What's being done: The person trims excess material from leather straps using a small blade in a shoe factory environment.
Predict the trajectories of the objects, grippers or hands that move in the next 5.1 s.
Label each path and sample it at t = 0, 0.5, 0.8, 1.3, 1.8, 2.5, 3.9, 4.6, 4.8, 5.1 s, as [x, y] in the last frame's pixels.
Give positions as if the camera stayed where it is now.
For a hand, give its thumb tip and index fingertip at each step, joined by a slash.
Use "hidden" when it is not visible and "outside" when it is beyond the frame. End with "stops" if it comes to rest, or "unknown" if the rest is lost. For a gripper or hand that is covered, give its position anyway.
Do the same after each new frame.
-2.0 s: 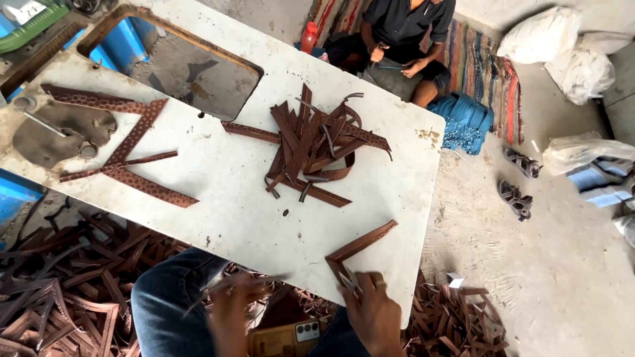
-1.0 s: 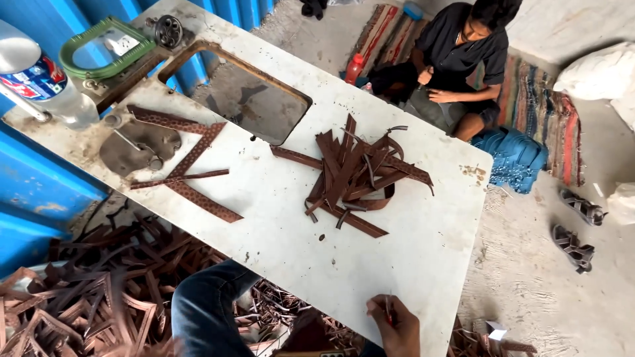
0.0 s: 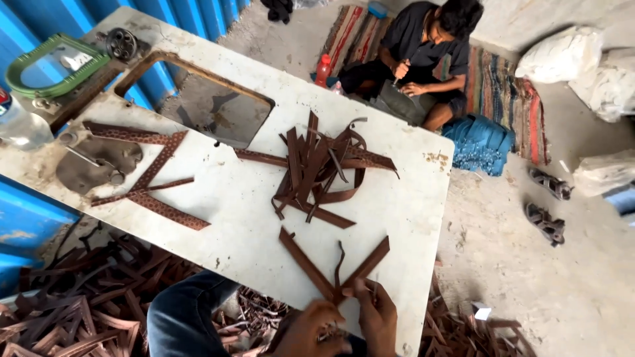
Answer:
small metal trimming blade with red handle: [373, 295] [342, 317] [382, 316] [376, 310] [388, 279] [373, 301] [361, 287] [360, 287] [364, 293] [360, 289]
brown V-shaped leather strap: [334, 292] [307, 309] [347, 277] [351, 265] [350, 267] [357, 267] stops
left hand: [338, 335]/[336, 318] [317, 319]/[320, 329] [343, 306]/[343, 303] [350, 300]/[357, 292] [342, 288]/[340, 278] [340, 286]/[345, 279] [344, 291]/[345, 276] [345, 293]/[343, 280] [339, 286]/[341, 278] [340, 291]/[341, 279]
right hand: [362, 281]/[357, 281] [334, 315]/[345, 297] [369, 312]/[381, 300] [369, 311]/[383, 302] [377, 279]/[386, 285] [363, 291]/[366, 300] [359, 291]/[374, 303] [359, 290]/[372, 304] [362, 296]/[375, 306] [361, 295]/[375, 302]

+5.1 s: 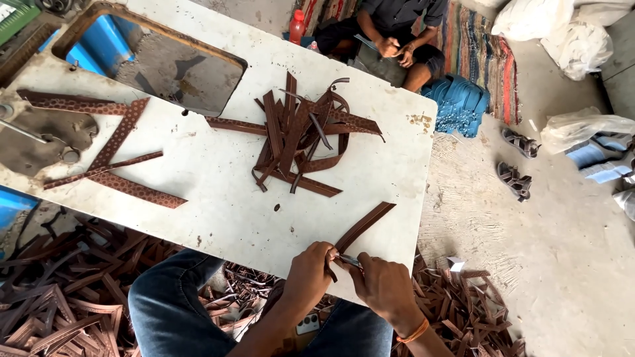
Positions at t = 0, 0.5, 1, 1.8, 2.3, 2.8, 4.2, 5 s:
left hand: [329, 264]/[330, 252] [330, 265]/[331, 255] [328, 253]/[327, 254] [324, 252]/[327, 255] [327, 265]/[325, 251] [327, 265]/[326, 250] [319, 251]/[319, 249] [314, 255]/[317, 254]

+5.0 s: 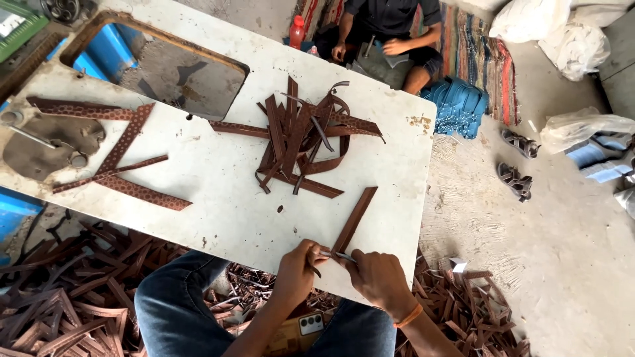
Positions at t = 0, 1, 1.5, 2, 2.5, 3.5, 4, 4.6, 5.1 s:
small metal trimming blade with red handle: [341, 256] [354, 263] [344, 307] [383, 264] [380, 266] [379, 247] [376, 263] [364, 272] [349, 260]
brown V-shaped leather strap: [342, 242] [342, 242] [312, 274] hidden hidden hidden hidden hidden hidden
brown V-shaped leather strap: hidden hidden hidden hidden [328, 161] [337, 231] [339, 234] [347, 236] [346, 236]
left hand: [317, 256]/[319, 255] [262, 265]/[272, 263] [287, 304]/[293, 293] unknown
right hand: [344, 262]/[354, 271] [339, 269]/[356, 262] [326, 303]/[336, 289] [365, 259]/[363, 263] [368, 256]/[361, 261] [377, 245]/[378, 230] [355, 263]/[356, 260] [350, 266]/[363, 278] [345, 264]/[361, 275]

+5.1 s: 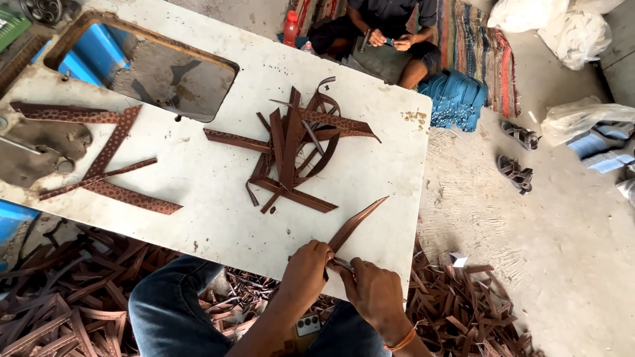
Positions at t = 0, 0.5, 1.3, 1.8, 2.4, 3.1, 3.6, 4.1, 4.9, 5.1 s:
left hand: [326, 260]/[327, 257] [324, 260]/[324, 257] [327, 258]/[324, 258] [326, 264]/[325, 261] [321, 261]/[321, 260] [320, 260]/[320, 260] [317, 259]/[321, 260] [317, 271]/[315, 257] [314, 262]/[312, 260] [316, 265]/[315, 259]

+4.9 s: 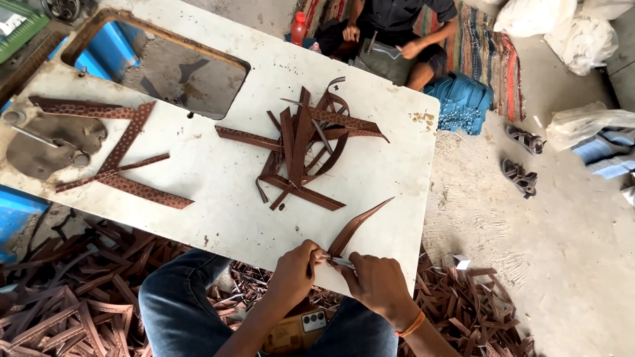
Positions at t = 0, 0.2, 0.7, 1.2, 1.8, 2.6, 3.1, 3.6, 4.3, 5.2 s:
small metal trimming blade with red handle: [340, 261] [340, 261] [339, 260] [339, 260] [332, 262] [349, 267] [325, 309] [372, 272] [373, 266] [416, 277]
brown V-shaped leather strap: [339, 243] [340, 244] [337, 244] [340, 243] [336, 245] [335, 247] [290, 280] hidden hidden hidden
brown V-shaped leather strap: hidden hidden hidden hidden hidden hidden hidden hidden [314, 130] [344, 254]
left hand: [318, 258]/[317, 256] [321, 261]/[320, 256] [316, 257]/[315, 255] [313, 255]/[315, 257] [308, 252]/[313, 258] [265, 275]/[274, 274] [266, 302]/[270, 293] unknown
right hand: [339, 267]/[353, 275] [338, 266]/[352, 274] [337, 266]/[354, 272] [338, 264]/[349, 272] [333, 266]/[344, 272] [340, 274]/[354, 261] [310, 312]/[317, 292] [350, 268]/[352, 266] [359, 259]/[358, 264] [405, 267]/[407, 261]

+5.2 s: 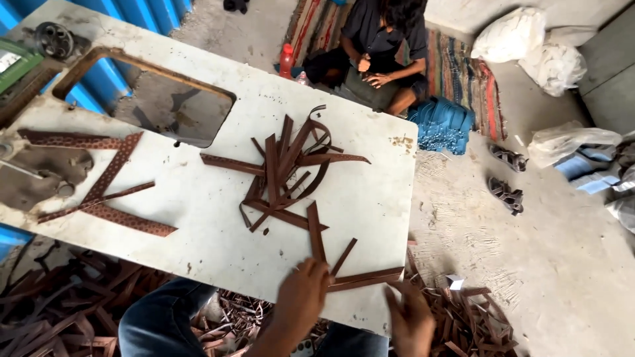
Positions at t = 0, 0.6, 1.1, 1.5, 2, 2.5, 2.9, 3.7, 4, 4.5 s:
small metal trimming blade with red handle: [400, 300] [363, 272] [351, 292] [357, 291] [342, 287] [344, 285] [342, 283] [340, 287] [338, 286] [338, 280]
brown V-shaped leather strap: [327, 278] [326, 266] [329, 265] stops
left hand: [321, 278]/[322, 265] [314, 293]/[321, 278] [328, 297]/[323, 283] [327, 277]/[324, 276] [327, 273]/[322, 276] [324, 274]/[321, 276] [329, 277]/[324, 279] [322, 280]/[321, 279] [319, 276]/[321, 277] [320, 282]/[322, 280]
right hand: [389, 291]/[392, 283] [358, 271]/[369, 262] [333, 288]/[332, 294] [346, 292]/[353, 300] [337, 292]/[355, 300] [342, 289]/[355, 300] [341, 288]/[356, 300] [338, 290]/[354, 299] [339, 291]/[353, 300] [336, 286]/[351, 298]

